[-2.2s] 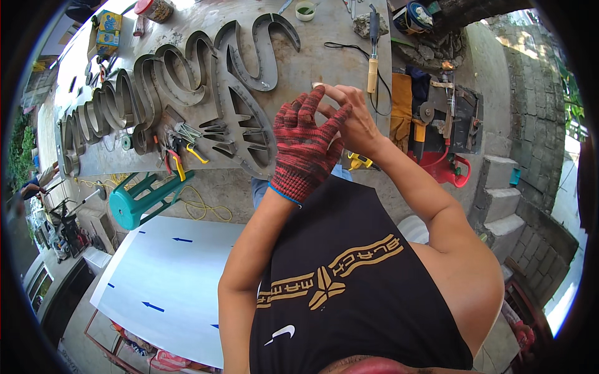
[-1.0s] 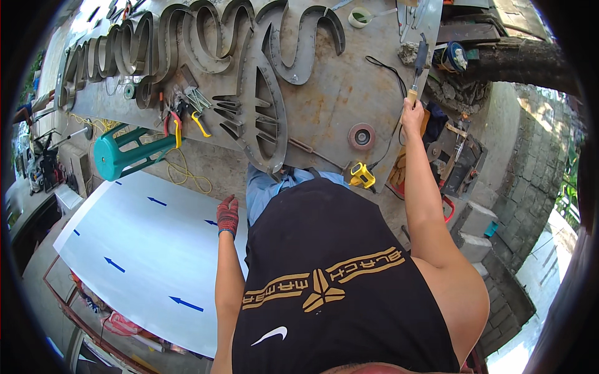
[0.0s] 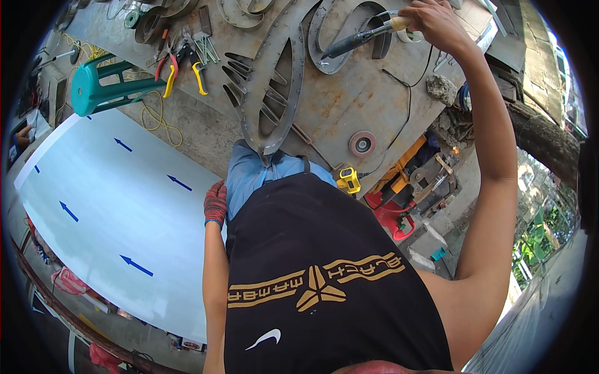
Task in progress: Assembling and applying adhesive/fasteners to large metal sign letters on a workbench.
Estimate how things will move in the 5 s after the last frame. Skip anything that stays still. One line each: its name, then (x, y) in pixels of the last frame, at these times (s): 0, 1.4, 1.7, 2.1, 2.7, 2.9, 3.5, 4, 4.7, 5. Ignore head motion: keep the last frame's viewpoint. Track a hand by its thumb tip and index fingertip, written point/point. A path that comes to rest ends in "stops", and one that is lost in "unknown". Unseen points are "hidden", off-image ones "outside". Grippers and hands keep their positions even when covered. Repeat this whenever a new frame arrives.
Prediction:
soldering iron with wooden handle: (369, 36) (359, 43) (357, 41) (355, 41) (355, 39) (350, 39) (352, 37) (336, 34) (324, 44) (319, 46)
right hand: (413, 25)/(403, 18) (402, 33)/(393, 26) (404, 35)/(392, 23) (395, 32)/(384, 20) (400, 27)/(384, 16) (395, 27)/(381, 17) (406, 22)/(389, 14) (375, 15)/(367, 9) (360, 11)/(355, 8) (350, 4)/(347, 1)

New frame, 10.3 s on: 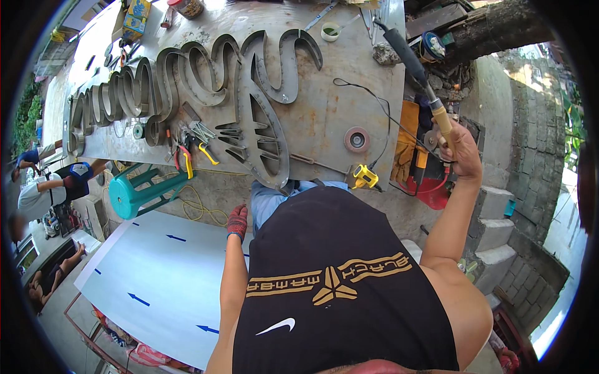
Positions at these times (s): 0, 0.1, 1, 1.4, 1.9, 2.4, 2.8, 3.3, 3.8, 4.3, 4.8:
soldering iron with wooden handle: (426, 86) (447, 83) (386, 76) (390, 82) stops
left hand: (245, 208)/(244, 205) (244, 208)/(243, 205) (242, 218)/(242, 216) (238, 208)/(238, 205) (235, 189)/(235, 186) (286, 103)/(290, 82) (283, 99)/(287, 77) (284, 103)/(286, 78) (267, 152)/(264, 137) (234, 214)/(233, 214) (247, 213)/(247, 210)
right hand: (456, 126)/(435, 121) (460, 124)/(442, 116) (378, 100)/(384, 99) (393, 107)/(404, 106) (351, 224)/(357, 218) (338, 273)/(338, 271) (330, 280)/(328, 280) (329, 277)/(329, 276) (343, 279)/(343, 276) (349, 240)/(348, 236) (352, 243)/(351, 239)

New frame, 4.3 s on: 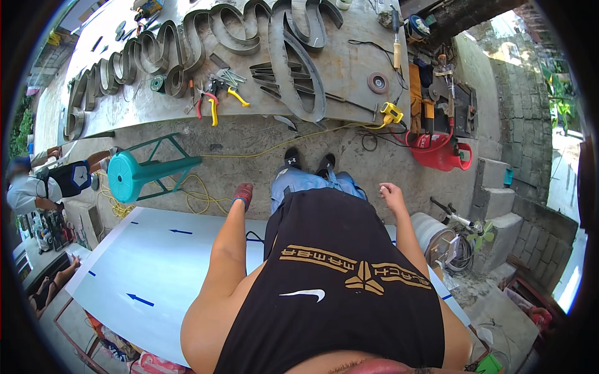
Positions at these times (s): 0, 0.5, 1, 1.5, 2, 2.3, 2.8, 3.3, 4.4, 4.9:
left hand: (251, 183)/(249, 185) (269, 175)/(268, 173) (285, 187)/(280, 182) (270, 204)/(269, 203) (222, 190)/(223, 190) (226, 156)/(226, 154) (225, 87)/(224, 82) (239, 78)/(228, 72) (234, 80)/(229, 80) (244, 40)/(246, 38)
right hand: (382, 187)/(380, 185) (383, 195)/(380, 193) (376, 222)/(373, 221) (384, 195)/(381, 193) (335, 195)/(334, 192) (352, 192)/(350, 190) (363, 165)/(361, 162) (338, 193)/(338, 192) (345, 114)/(343, 111) (311, 59)/(308, 57)

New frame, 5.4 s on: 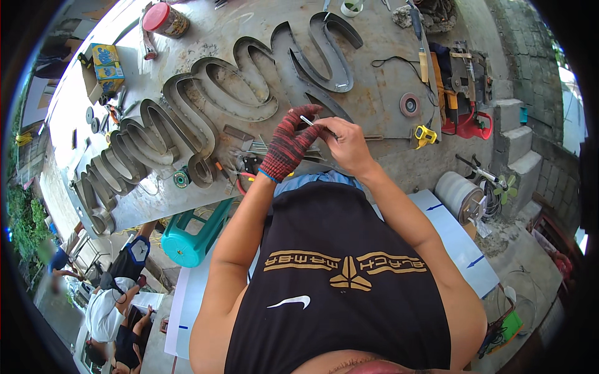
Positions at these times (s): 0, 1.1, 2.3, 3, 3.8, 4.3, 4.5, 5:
long silver screw: (313, 123) (360, 1) (330, 0) (290, 33) (290, 29) (355, 3) (353, 11) (355, 4)
left hand: (318, 126)/(320, 114) (266, 105)/(262, 89) (255, 112)/(251, 100) (257, 106)/(251, 92) (257, 103)/(252, 89) (247, 96)/(243, 85) (245, 106)/(242, 94) (244, 103)/(239, 91)
right hand: (320, 134)/(316, 125) (363, 1)/(365, 0) (335, 0)/(337, 0) (290, 34)/(292, 31) (290, 30)/(293, 28) (358, 2)/(361, 2) (356, 10)/(359, 10) (357, 4)/(359, 3)

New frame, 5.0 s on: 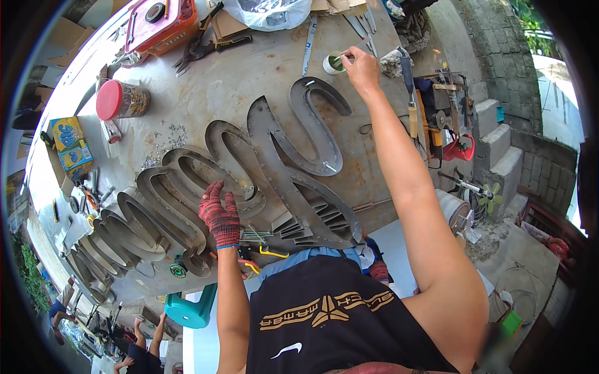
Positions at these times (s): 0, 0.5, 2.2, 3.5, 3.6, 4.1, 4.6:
long silver screw: (341, 57) (318, 69) hidden hidden hidden hidden hidden
left hand: (229, 195)/(221, 182) (229, 188)/(221, 176) (266, 102)/(253, 100) (267, 102)/(257, 101) (268, 103)/(258, 103) (256, 92)/(252, 85) (261, 99)/(268, 93)
right hand: (342, 57)/(345, 54) (327, 69)/(329, 66) (287, 97)/(287, 89) (276, 103)/(272, 95) (275, 93)/(271, 86) (179, 112)/(175, 112) (180, 119)/(182, 119)

